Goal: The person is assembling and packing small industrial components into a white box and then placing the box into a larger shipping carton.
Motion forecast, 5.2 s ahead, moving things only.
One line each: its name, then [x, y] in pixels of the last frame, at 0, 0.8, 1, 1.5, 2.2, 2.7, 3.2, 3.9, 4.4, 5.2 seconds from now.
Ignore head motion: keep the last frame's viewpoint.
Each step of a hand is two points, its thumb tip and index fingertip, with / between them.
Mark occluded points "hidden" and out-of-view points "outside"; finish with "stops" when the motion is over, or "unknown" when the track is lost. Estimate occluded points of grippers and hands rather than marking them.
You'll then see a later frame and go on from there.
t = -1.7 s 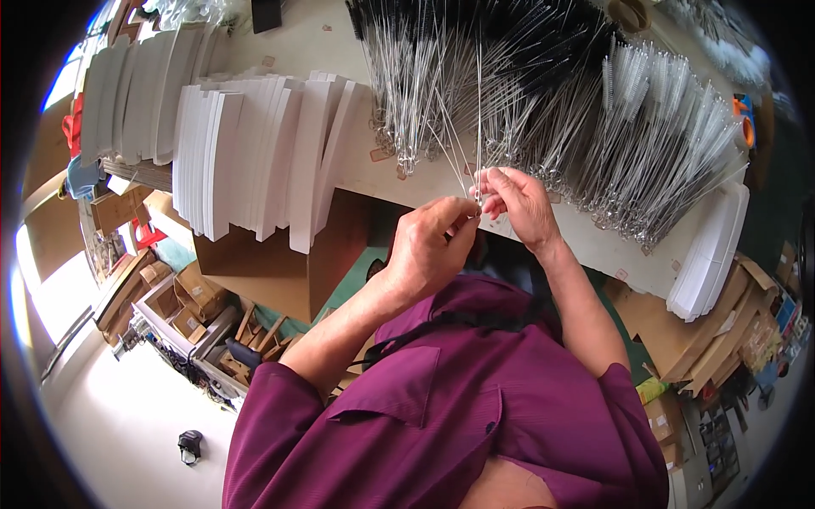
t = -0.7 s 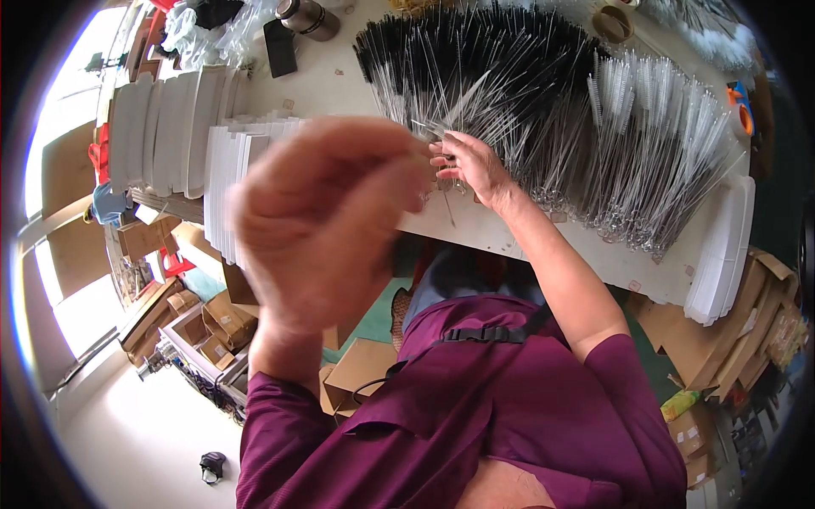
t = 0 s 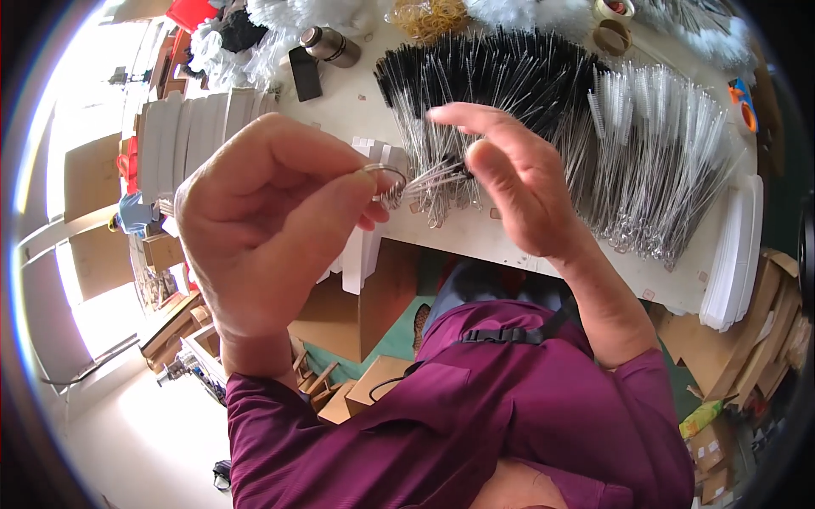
ring of black-bristled wire brushes: [439, 176] [522, 242] [552, 261] [618, 283] [627, 291] [626, 289] [611, 239] [598, 182] [615, 204] [597, 230]
ring of white-bristled wire brushes: hidden hidden hidden hidden hidden hidden [632, 190] [701, 151] [642, 243] [648, 165]
left hand: [340, 176]/[353, 170] [457, 184]/[461, 184] [499, 204]/[499, 205] [564, 224]/[562, 215] [574, 237]/[565, 226] [579, 236]/[573, 240] [621, 247]/[627, 244] [656, 120]/[672, 101] [615, 153]/[607, 139] [619, 229]/[621, 206]
right hand: [473, 140]/[446, 117] [520, 244]/[504, 252] [551, 262]/[540, 272] [616, 274]/[602, 280] [628, 281]/[615, 285] [625, 280]/[612, 284] [604, 237]/[597, 245] [594, 169]/[584, 184] [609, 187]/[599, 204] [601, 176]/[583, 187]

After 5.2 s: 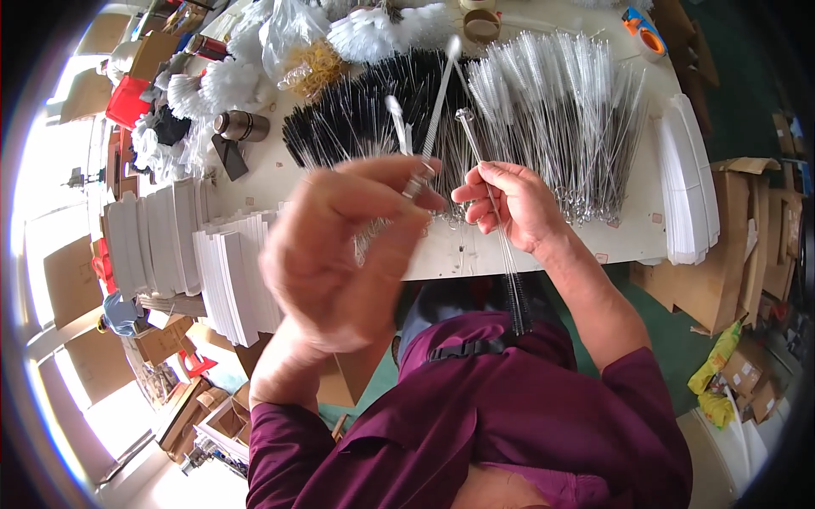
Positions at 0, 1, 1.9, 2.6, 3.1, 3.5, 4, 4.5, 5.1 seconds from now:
ring of black-bristled wire brushes: [497, 216] [523, 217] [503, 208] [487, 227] [505, 228] [504, 226] [487, 223] [483, 221] [479, 224]
ring of white-bristled wire brushes: [420, 143] [512, 191] [488, 193] [468, 209] [491, 213] [490, 214] [473, 214] stops
long narrow white box: hidden hidden hidden hidden [293, 256] [293, 256] [293, 256] [288, 259] [267, 257]
left hand: [413, 215]/[400, 194] [531, 328]/[532, 318] [488, 200]/[487, 206] [475, 206]/[479, 226] [376, 231]/[367, 230] [321, 268]/[304, 267] [334, 268]/[314, 262] [317, 269]/[303, 274] [295, 278]/[278, 281]
right hand: [484, 164]/[468, 182] [518, 157]/[501, 163] [499, 202]/[497, 185] [484, 219]/[485, 238] [497, 215]/[496, 234] [497, 217]/[497, 237] [480, 217]/[484, 236] [478, 214]/[481, 234] [473, 217]/[477, 234]

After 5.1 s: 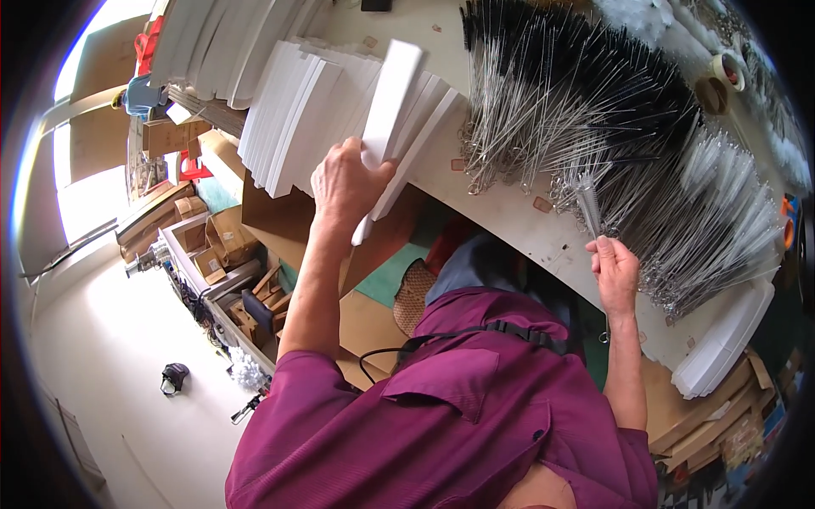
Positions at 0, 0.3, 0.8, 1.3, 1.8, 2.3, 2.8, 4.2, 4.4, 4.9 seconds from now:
ring of black-bristled wire brushes: [600, 244] [584, 250] [558, 271] [558, 276] [568, 271] [595, 279] [638, 293] [586, 253] stops
ring of white-bristled wire brushes: [595, 229] [576, 234] [545, 251] [546, 256] [556, 254] hidden hidden hidden hidden hidden
long narrow white box: [385, 125] [386, 131] [445, 128] [461, 136] [487, 142] [523, 175] [525, 234] [511, 252] stops
left hand: [385, 161]/[359, 150] [390, 118]/[408, 102] [436, 93]/[449, 80] [450, 97]/[467, 89] [480, 110]/[502, 107] [514, 149]/[537, 156] [544, 287]/[571, 244] [533, 257]/[544, 231] stops
right hand: [602, 236]/[589, 248] [585, 246]/[572, 262] [562, 271]/[551, 281] [563, 276]/[554, 283] [570, 269]/[566, 275] [542, 255]/[589, 212] [576, 274]/[590, 244] [609, 243]/[611, 243] [602, 246]/[601, 243] [605, 250]/[601, 247]

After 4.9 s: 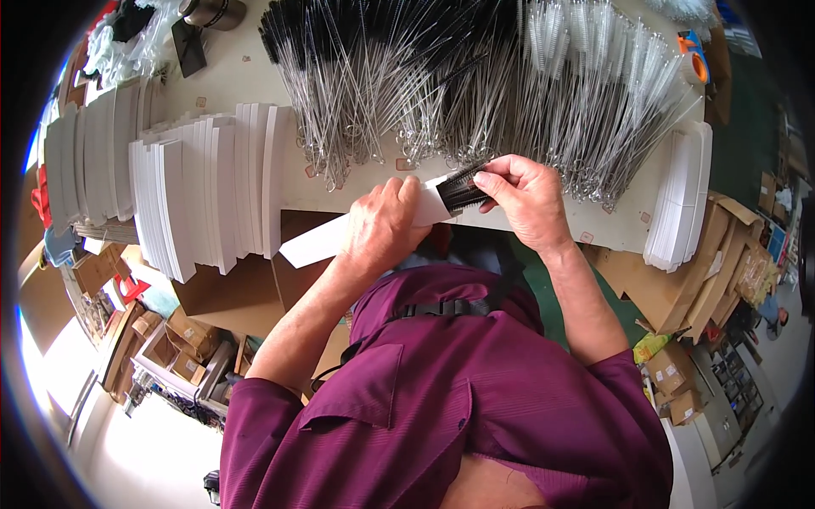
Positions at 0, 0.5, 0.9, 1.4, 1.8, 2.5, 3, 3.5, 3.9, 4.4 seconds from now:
long narrow white box: [368, 224] [371, 234] [386, 231] [405, 230] [417, 231] [426, 225] [431, 225] [430, 232] [428, 237] [423, 236]
left hand: [418, 219]/[412, 184] [421, 223]/[413, 192] [433, 224]/[415, 189] [442, 233]/[423, 173] [451, 233]/[435, 174] [449, 232]/[428, 190] [450, 233]/[431, 191] [443, 239]/[428, 202] [440, 247]/[426, 206] [436, 240]/[419, 202]
right hand: [479, 175]/[476, 174] [461, 183]/[463, 159] [447, 217]/[455, 170] [465, 201]/[448, 191] [461, 198]/[458, 177] [448, 207]/[447, 194] [447, 198]/[452, 203] [445, 205]/[448, 215] [443, 212]/[447, 223] [436, 232]/[436, 203]

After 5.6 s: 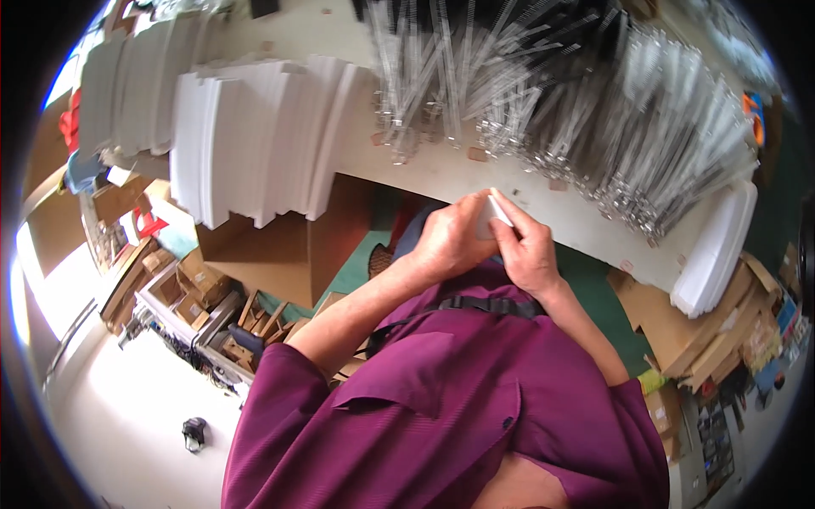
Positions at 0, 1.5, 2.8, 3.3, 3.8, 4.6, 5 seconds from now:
long narrow white box: [484, 223] [334, 149] stops
bunch of five long white boxes: [210, 150] [210, 150] [210, 150] [210, 150] [210, 150] [210, 150] [218, 165]
left hand: [498, 232]/[488, 192] [357, 206]/[351, 195] [400, 271]/[403, 275] [406, 282]/[410, 285] [405, 291]/[411, 293] [245, 219]/[203, 219] [242, 207]/[204, 202]
right hand: [495, 222]/[496, 190] [512, 185]/[522, 194] [510, 185]/[520, 189] [522, 172]/[532, 179] [520, 170]/[532, 178] [496, 196]/[513, 168] [499, 198]/[519, 166]

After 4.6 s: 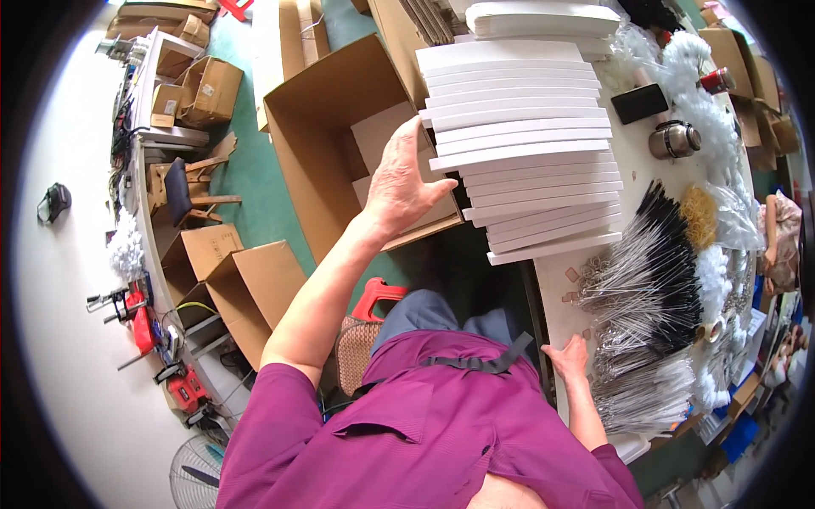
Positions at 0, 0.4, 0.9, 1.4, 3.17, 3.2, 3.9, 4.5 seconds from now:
bunch of five long white boxes: [520, 139] [515, 136] [521, 141] [533, 143] [550, 166] [546, 164] [451, 125] [340, 189]
left hand: [449, 183]/[413, 116] [456, 171]/[431, 108] [459, 189]/[438, 128] [482, 183]/[476, 126] [498, 213]/[479, 160] [492, 213]/[472, 161] [422, 209]/[385, 159] [352, 210]/[335, 215]
right hand: [546, 348]/[570, 343] [547, 351]/[571, 345] [545, 355]/[568, 351] [549, 348]/[570, 354] [564, 346]/[579, 354] [562, 347]/[579, 355] [561, 347]/[580, 354] [418, 278]/[428, 283]

